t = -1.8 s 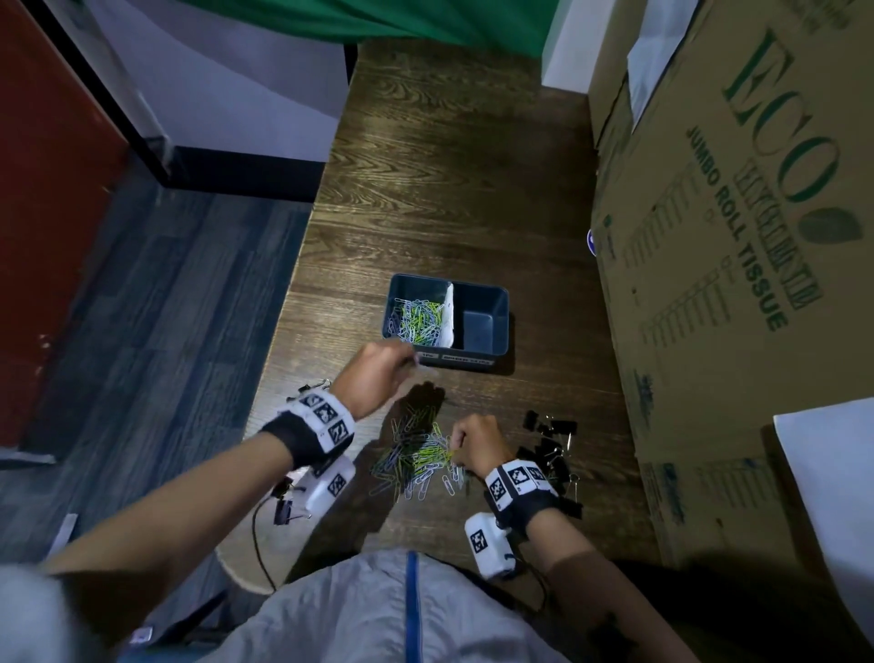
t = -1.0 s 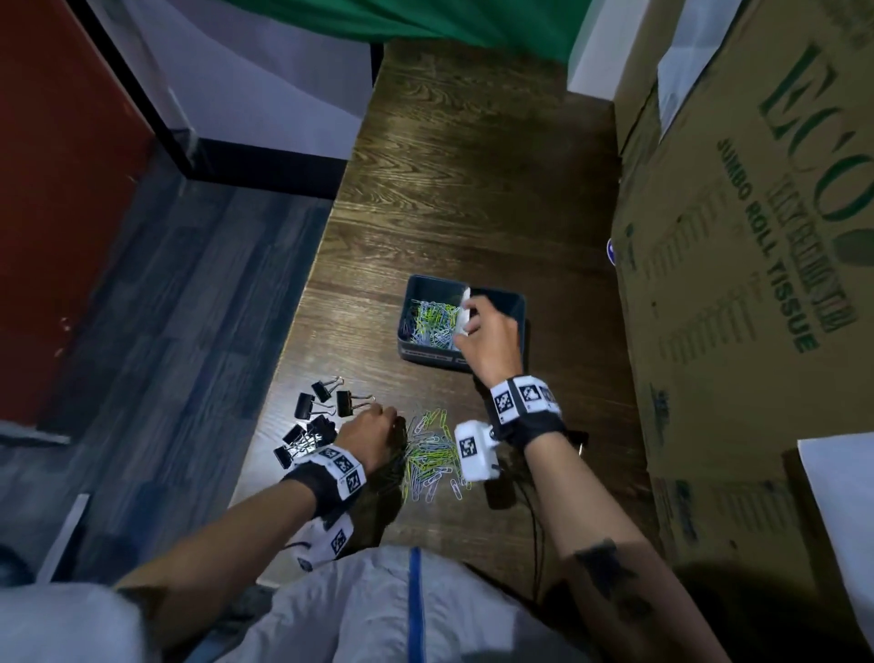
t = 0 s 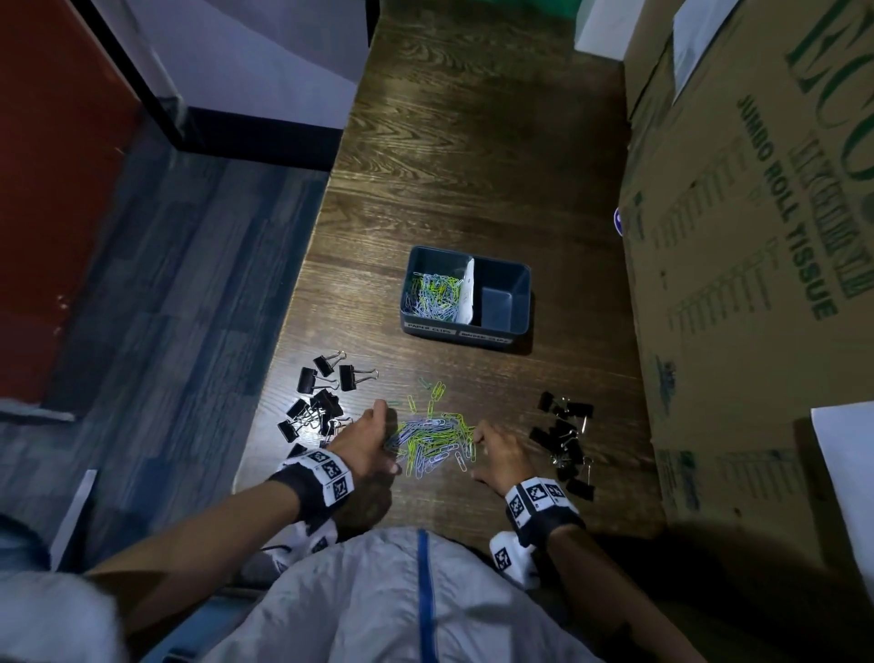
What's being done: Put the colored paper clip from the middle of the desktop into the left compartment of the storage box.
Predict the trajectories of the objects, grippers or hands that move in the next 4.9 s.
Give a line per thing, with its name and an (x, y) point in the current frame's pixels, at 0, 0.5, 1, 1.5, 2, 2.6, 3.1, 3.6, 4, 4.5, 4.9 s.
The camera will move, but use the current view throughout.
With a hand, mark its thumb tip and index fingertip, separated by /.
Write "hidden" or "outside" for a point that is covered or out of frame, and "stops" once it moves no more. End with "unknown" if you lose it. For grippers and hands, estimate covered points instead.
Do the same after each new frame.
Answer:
left hand: (397, 471)/(390, 422) (410, 459)/(399, 405) (426, 473)/(426, 398) (433, 472)/(419, 410) (403, 441)/(416, 429) (448, 290)/(450, 286) (426, 385)/(429, 381) (395, 475)/(381, 431) (405, 448)/(403, 446) (414, 468)/(425, 398) (411, 432)/(423, 417)
right hand: (473, 477)/(475, 446) (451, 446)/(455, 400) (440, 466)/(426, 413) (426, 474)/(441, 411) (465, 443)/(449, 435) (466, 411)/(460, 410) (448, 283)/(456, 268) (468, 475)/(477, 457) (456, 450)/(446, 449) (443, 473)/(444, 402) (455, 450)/(448, 415)

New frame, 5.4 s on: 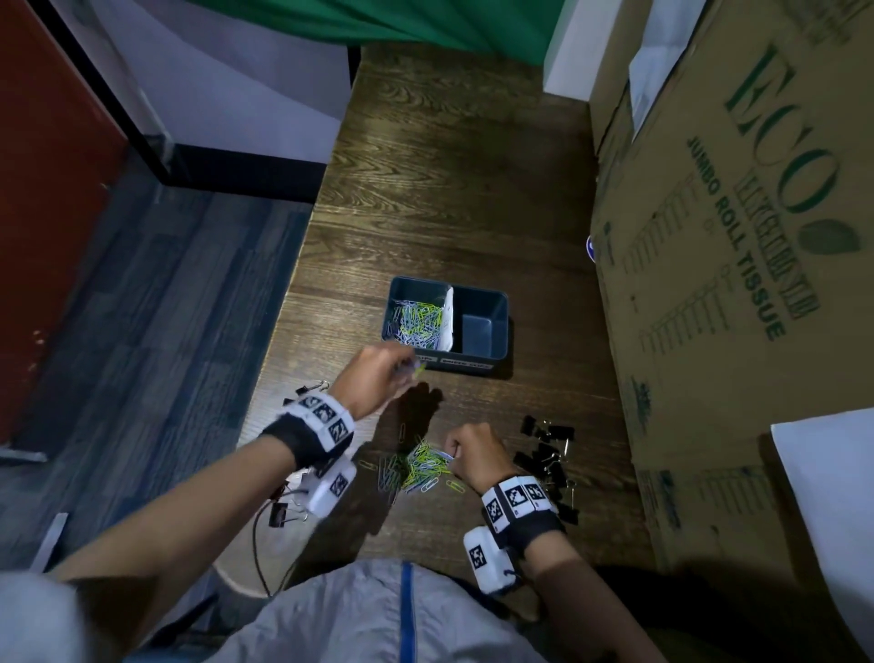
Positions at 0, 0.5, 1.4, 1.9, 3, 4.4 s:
left hand: (412, 376)/(415, 373) (389, 385)/(402, 379) (395, 466)/(399, 451) (398, 481)/(411, 445) (434, 303)/(433, 289) (389, 476)/(390, 436)
right hand: (463, 467)/(457, 466) (439, 341)/(436, 337) (444, 478)/(442, 465) (422, 487)/(426, 446) (452, 421)/(449, 419) (432, 474)/(434, 429)

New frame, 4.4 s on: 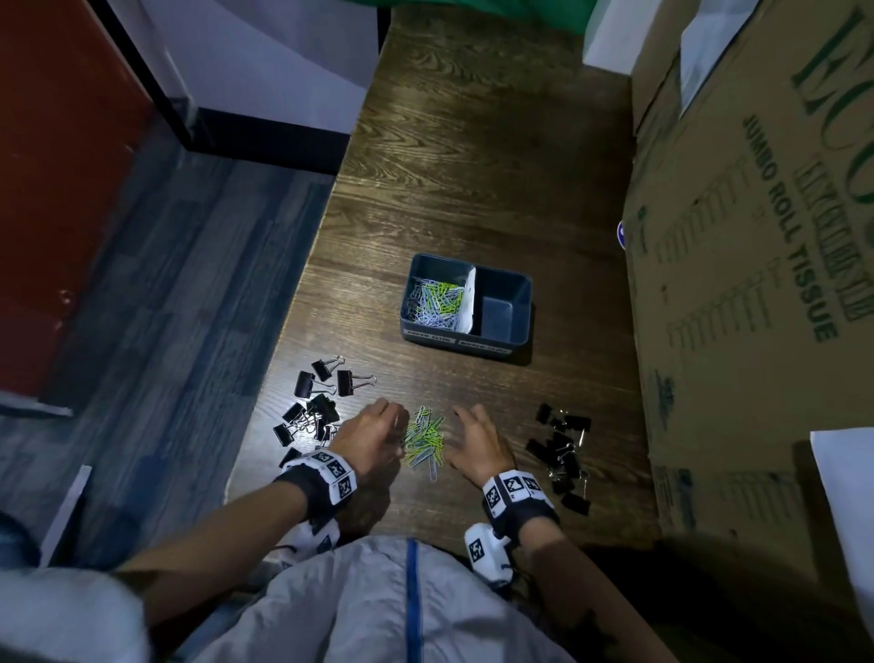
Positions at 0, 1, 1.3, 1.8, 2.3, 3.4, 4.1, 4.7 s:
left hand: (401, 455)/(403, 416) (398, 427)/(406, 423) (421, 346)/(426, 344) (409, 318)/(422, 314) (385, 463)/(394, 428) (407, 456)/(422, 429) (409, 409)/(406, 409) (408, 362)/(421, 357)
right hand: (443, 455)/(448, 411) (457, 454)/(453, 452) (460, 443)/(458, 439) (461, 305)/(457, 302) (467, 423)/(465, 402) (437, 453)/(430, 432) (456, 443)/(452, 442) (451, 305)/(458, 288)

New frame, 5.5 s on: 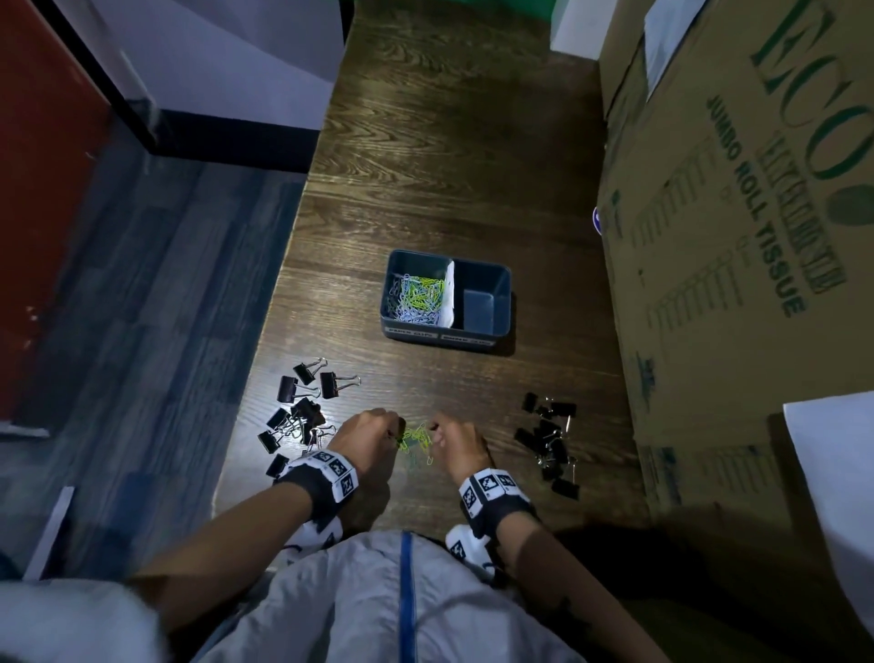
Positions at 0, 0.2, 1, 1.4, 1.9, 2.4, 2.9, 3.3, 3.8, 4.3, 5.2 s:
bunch of colored paper clips: (415, 439) (414, 441) (420, 429) (431, 434) (424, 433) (418, 433) (412, 434) (417, 434) hidden hidden (424, 295)
left hand: (391, 440)/(393, 437) (399, 468)/(396, 427) (396, 445)/(401, 440) (407, 393)/(410, 393) (408, 293)/(406, 289) (381, 440)/(389, 423) (392, 466)/(387, 468) (402, 449)/(401, 441) (407, 439)/(404, 441) (392, 459)/(391, 456) (384, 343)/(391, 339)
right hand: (436, 448)/(427, 432) (442, 471)/(432, 419) (438, 430)/(434, 438) (443, 447)/(439, 446) (451, 313)/(449, 312) (450, 403)/(439, 407) (429, 440)/(427, 431) (418, 445)/(423, 434) (416, 439)/(421, 438) (426, 449)/(421, 437) (430, 290)/(425, 294)

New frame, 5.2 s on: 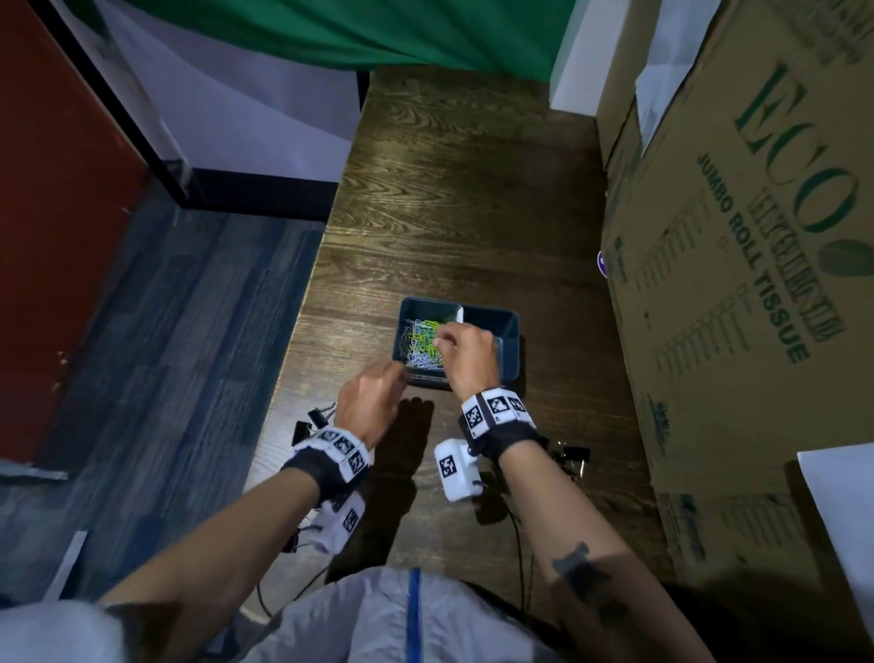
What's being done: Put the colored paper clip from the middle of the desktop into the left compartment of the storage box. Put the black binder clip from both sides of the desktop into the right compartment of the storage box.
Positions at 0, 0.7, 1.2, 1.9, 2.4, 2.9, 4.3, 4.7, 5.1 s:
bunch of black binder clips: hidden (334, 443) (401, 462) (373, 489) (410, 487) (411, 490) (432, 476) (425, 472) (423, 461)
bunch of black binder clips: (568, 457) (553, 461) (470, 460) (475, 484) (444, 459) (447, 458) (465, 473) (452, 466) (454, 461)
left hand: (396, 389)/(403, 384) (370, 450)/(371, 407) (393, 488)/(399, 435) (349, 521)/(360, 455) (400, 507)/(412, 454) (415, 555)/(395, 450) (415, 520)/(433, 440) (404, 527)/(412, 442) (404, 485)/(406, 451)
right hand: (440, 337)/(435, 341) (513, 463)/(542, 424) (474, 466)/(478, 431) (472, 512)/(506, 461) (444, 499)/(458, 447) (451, 492)/(459, 403) (478, 502)/(466, 441) (457, 511)/(447, 433) (465, 488)/(453, 456)

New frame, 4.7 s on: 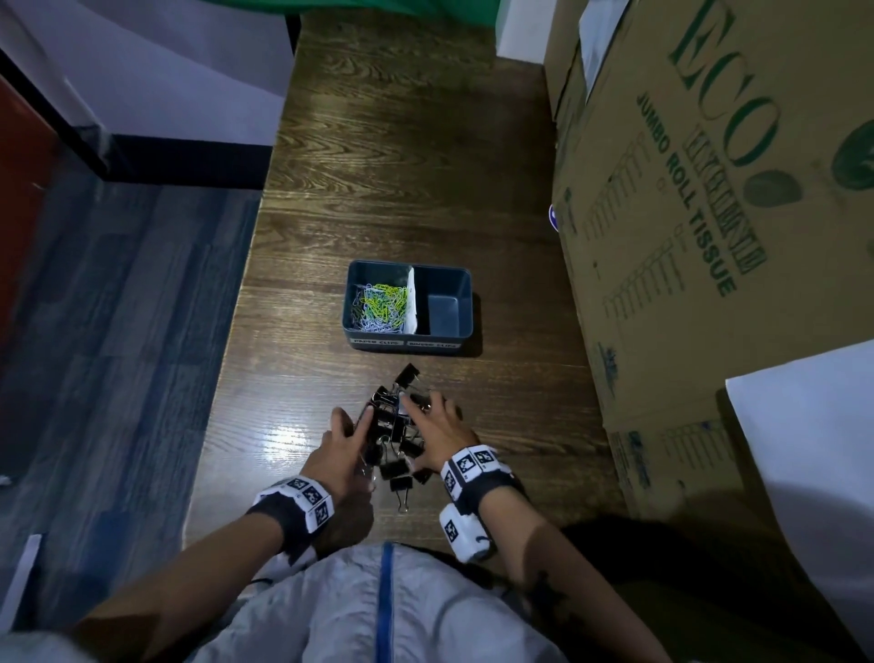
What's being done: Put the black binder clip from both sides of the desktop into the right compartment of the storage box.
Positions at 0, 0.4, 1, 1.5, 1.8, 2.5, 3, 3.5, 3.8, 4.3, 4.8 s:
bunch of black binder clips: (384, 435) (382, 424) (393, 424) (393, 424) (388, 420) (398, 426) (406, 430) (406, 426) (404, 436) (403, 437) (406, 444)
bunch of black binder clips: (411, 427) (413, 422) (427, 428) (427, 428) (415, 424) (425, 424) (431, 427) (437, 430) (426, 433) (431, 433) (435, 417)
black binder clip: hidden (358, 402) (420, 315) (432, 303) stops
black binder clip: hidden hidden hidden hidden hidden (437, 415) (452, 303) (453, 314) stops
left hand: (368, 491)/(372, 407) (366, 450)/(366, 416) (428, 322)/(425, 319) (384, 398)/(369, 361) (391, 442)/(394, 376) (395, 408)/(398, 400) (425, 315)/(426, 315) (406, 432)/(422, 363) (408, 436)/(417, 370) (390, 418)/(399, 397) (438, 309)/(442, 304)
right hand: (420, 470)/(406, 396) (427, 446)/(413, 417) (453, 387)/(444, 381) (462, 329)/(459, 319) (418, 461)/(426, 393) (445, 430)/(434, 414) (452, 301)/(451, 286) (445, 459)/(448, 388) (426, 465)/(428, 408) (419, 447)/(434, 410) (430, 449)/(438, 428)

